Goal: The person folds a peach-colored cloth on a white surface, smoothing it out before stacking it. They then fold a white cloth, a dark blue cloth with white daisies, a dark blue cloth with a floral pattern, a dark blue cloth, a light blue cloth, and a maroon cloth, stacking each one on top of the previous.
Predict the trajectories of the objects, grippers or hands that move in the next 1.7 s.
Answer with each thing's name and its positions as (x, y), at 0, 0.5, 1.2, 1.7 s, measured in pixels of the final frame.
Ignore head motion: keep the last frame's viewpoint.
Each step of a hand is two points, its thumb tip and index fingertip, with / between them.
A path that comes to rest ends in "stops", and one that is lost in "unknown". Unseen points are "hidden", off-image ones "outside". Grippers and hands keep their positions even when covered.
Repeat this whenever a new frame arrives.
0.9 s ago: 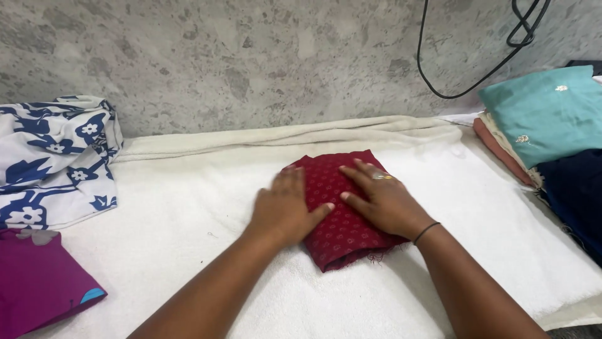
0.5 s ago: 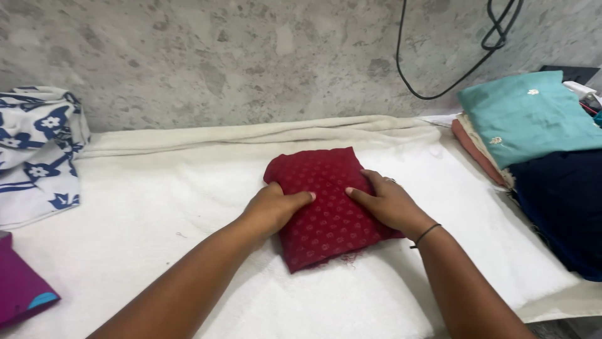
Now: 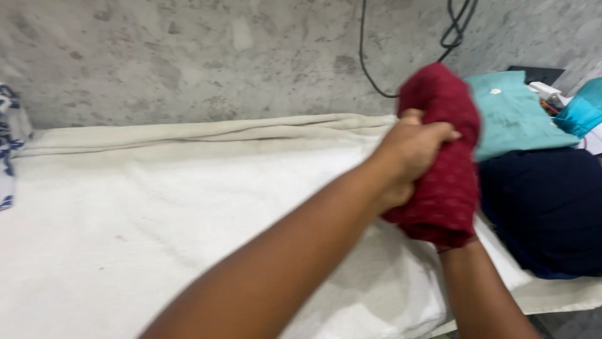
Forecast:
folded maroon patterned cloth: (436, 158) (556, 186) (547, 213) (547, 213)
left hand: (451, 134)/(425, 113) (528, 182)/(484, 168) (519, 223)/(511, 184) (325, 181)/(308, 158)
right hand: (443, 171)/(424, 167) (585, 176)/(581, 183) (513, 203)/(518, 179) (462, 197)/(474, 168)

